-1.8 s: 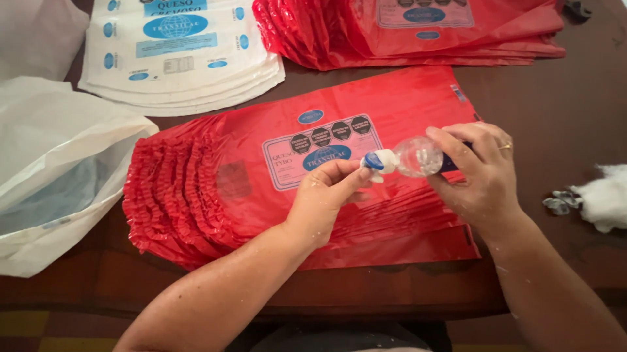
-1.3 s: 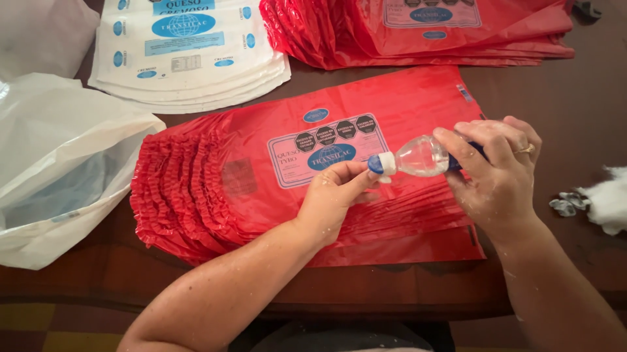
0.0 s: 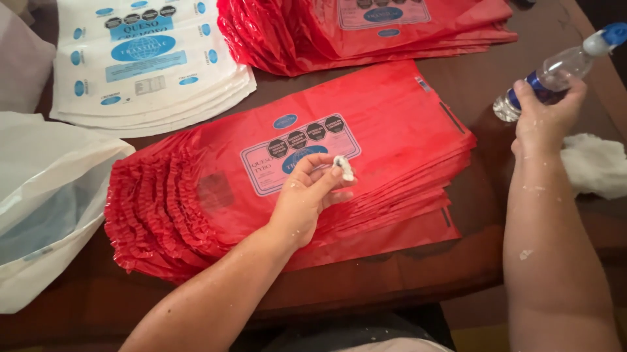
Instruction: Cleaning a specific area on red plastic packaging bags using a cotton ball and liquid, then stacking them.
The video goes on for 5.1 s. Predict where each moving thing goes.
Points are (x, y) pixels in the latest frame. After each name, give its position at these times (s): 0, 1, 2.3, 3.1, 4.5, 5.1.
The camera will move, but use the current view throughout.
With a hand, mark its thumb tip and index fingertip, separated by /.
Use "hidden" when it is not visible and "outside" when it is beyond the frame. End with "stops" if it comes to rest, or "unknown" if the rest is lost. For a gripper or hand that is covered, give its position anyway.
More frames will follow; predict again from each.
small cotton wad: (344, 168) (373, 170) (362, 172) (424, 127) (417, 111) (408, 136)
left hand: (338, 171)/(333, 161) (355, 180)/(354, 175) (358, 225)/(363, 192) (359, 225)/(364, 192) (355, 220)/(357, 186) (357, 212)/(355, 182)
right hand: (520, 83)/(559, 72) (374, 174)/(378, 158) (363, 171)/(363, 170) (427, 130)/(430, 127) (421, 110)/(420, 104) (410, 136)/(406, 133)

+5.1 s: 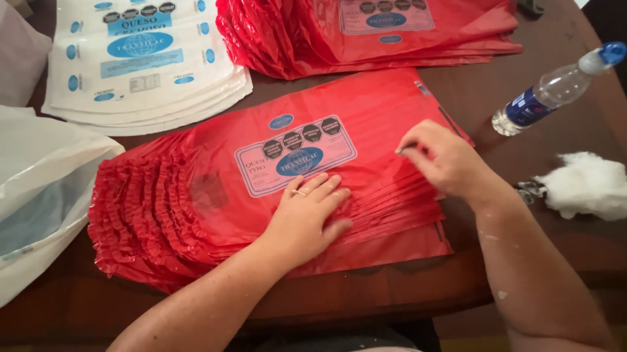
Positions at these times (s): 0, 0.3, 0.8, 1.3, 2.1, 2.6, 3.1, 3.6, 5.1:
small cotton wad: (403, 150) (383, 168) (414, 136) (520, 13) outside (490, 30) (459, 44) (460, 26) (349, 192)
red plastic cheese bag: (297, 156) (296, 160) (309, 158) (346, 146) (417, 10) (396, 18) (386, 16) (389, 24) (389, 24)
left hand: (347, 224)/(348, 193) (328, 197)/(325, 197) (324, 186)/(321, 179) (274, 213)/(274, 210) (340, 56)/(339, 48) (350, 49)/(338, 26) (360, 49)/(354, 33) (341, 158)/(341, 151) (358, 258)/(360, 204)
right hand: (404, 150)/(400, 147) (392, 166)/(383, 164) (415, 134)/(412, 127) (533, 12)/(531, 2) outside (490, 29)/(495, 25) (460, 44)/(461, 42) (457, 25)/(462, 27) (353, 195)/(352, 193)

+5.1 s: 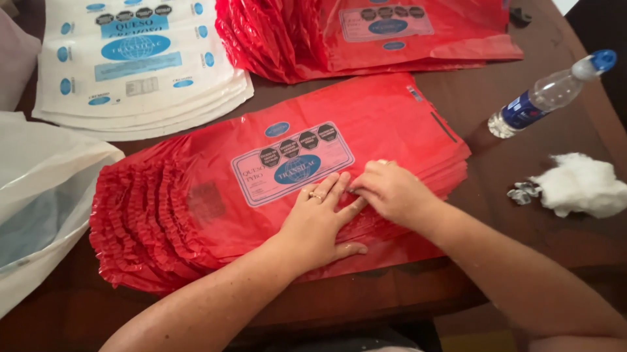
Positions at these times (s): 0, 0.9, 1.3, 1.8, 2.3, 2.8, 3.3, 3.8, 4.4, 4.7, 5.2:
small cotton wad: (353, 189) (361, 181) (366, 167) (410, 145) (388, 168) (364, 188) (362, 189) (408, 152) (356, 191) (416, 146) (398, 156)
left hand: (364, 254)/(364, 201) (363, 254)/(366, 199) (364, 254)/(367, 198) (364, 252)/(367, 198) (365, 239)/(362, 189) (362, 199)/(357, 191) (358, 193)/(354, 188) (360, 215)/(359, 198) (356, 235)/(359, 203) stops
right hand: (356, 192)/(356, 190) (370, 182)/(364, 178) (366, 169)/(363, 166) (414, 145)/(410, 135) (393, 169)/(392, 158) (371, 188)/(370, 177) (365, 195)/(363, 177) (399, 159)/(412, 152) (361, 192)/(356, 187) (419, 149)/(419, 146) (400, 157)/(402, 155)

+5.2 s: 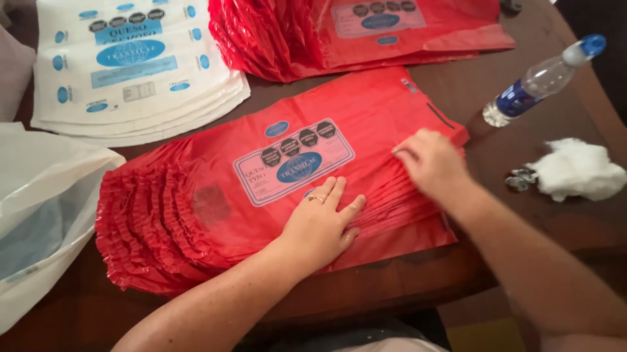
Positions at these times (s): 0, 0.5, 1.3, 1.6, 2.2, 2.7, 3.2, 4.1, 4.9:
small cotton wad: (396, 152) (393, 146) (377, 163) (414, 131) (435, 122) (436, 143) (427, 138) outside (472, 43)
red plastic cheese bag: (295, 162) (295, 162) (295, 162) (295, 162) (295, 162) (299, 167) (306, 166) (414, 13) (378, 27)
left hand: (357, 231)/(361, 197) (357, 232)/(362, 198) (357, 231)/(363, 198) (357, 232)/(362, 198) (346, 220)/(350, 204) (339, 205)/(336, 198) (339, 206)/(339, 199) (315, 57)/(321, 32) (353, 50)/(337, 44)
right hand: (397, 152)/(399, 150) (395, 148)/(397, 145) (375, 161)/(376, 161) (416, 133)/(417, 129) (435, 118)/(435, 113) (439, 136)/(439, 132) (426, 136)/(425, 127) outside (473, 38)/(475, 39)

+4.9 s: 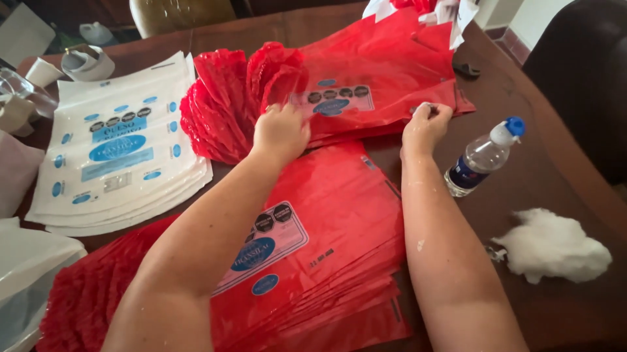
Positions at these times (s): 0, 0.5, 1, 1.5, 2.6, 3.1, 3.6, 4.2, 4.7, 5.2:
small cotton wad: (424, 110) (427, 101) (414, 94) (329, 207) (313, 260) (329, 245) (351, 226) (333, 211) (310, 242) (285, 264)
left hand: (310, 125)/(296, 120) (321, 117)/(309, 102) (309, 250)/(307, 232) (301, 314)/(305, 278) (305, 332)/(311, 278) (306, 333)/(310, 279) (306, 334)/(310, 278) (305, 336)/(311, 277) (293, 294)/(282, 272) (272, 281)/(266, 276)
right hand: (424, 104)/(427, 106) (431, 97)/(437, 96) (420, 90)/(425, 87) (323, 209)/(323, 194) (320, 258)/(313, 257) (331, 246)/(332, 244) (355, 227)/(357, 225) (335, 212)/(330, 202) (311, 237)/(309, 228) (297, 257)/(295, 248)

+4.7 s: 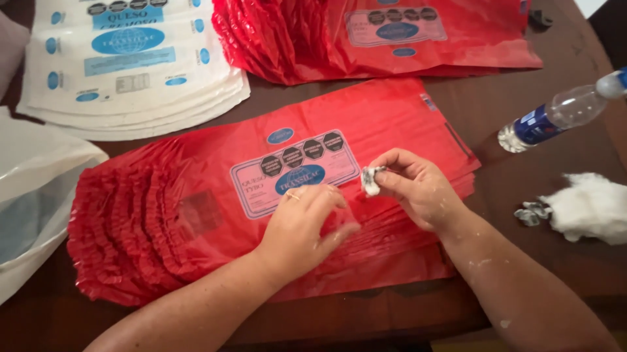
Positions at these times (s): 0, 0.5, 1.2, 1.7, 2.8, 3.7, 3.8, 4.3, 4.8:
small cotton wad: (371, 180) (351, 199) (345, 197) (344, 190) (401, 151) (355, 195) (357, 198) (424, 148) (430, 159)
left hand: (356, 229)/(345, 207) (342, 213)/(338, 208) (335, 202)/(330, 201) (329, 201)/(307, 193) (345, 225)/(349, 217) (333, 237)/(351, 216) (332, 237)/(349, 216) (335, 231)/(339, 217) (335, 224)/(334, 219)
right hand: (375, 175)/(372, 166) (359, 194)/(356, 184) (351, 199)/(351, 183) (357, 195)/(355, 183) (399, 154)/(399, 143) (364, 194)/(355, 193) (371, 200)/(358, 200) (422, 151)/(423, 143) (433, 161)/(430, 158)

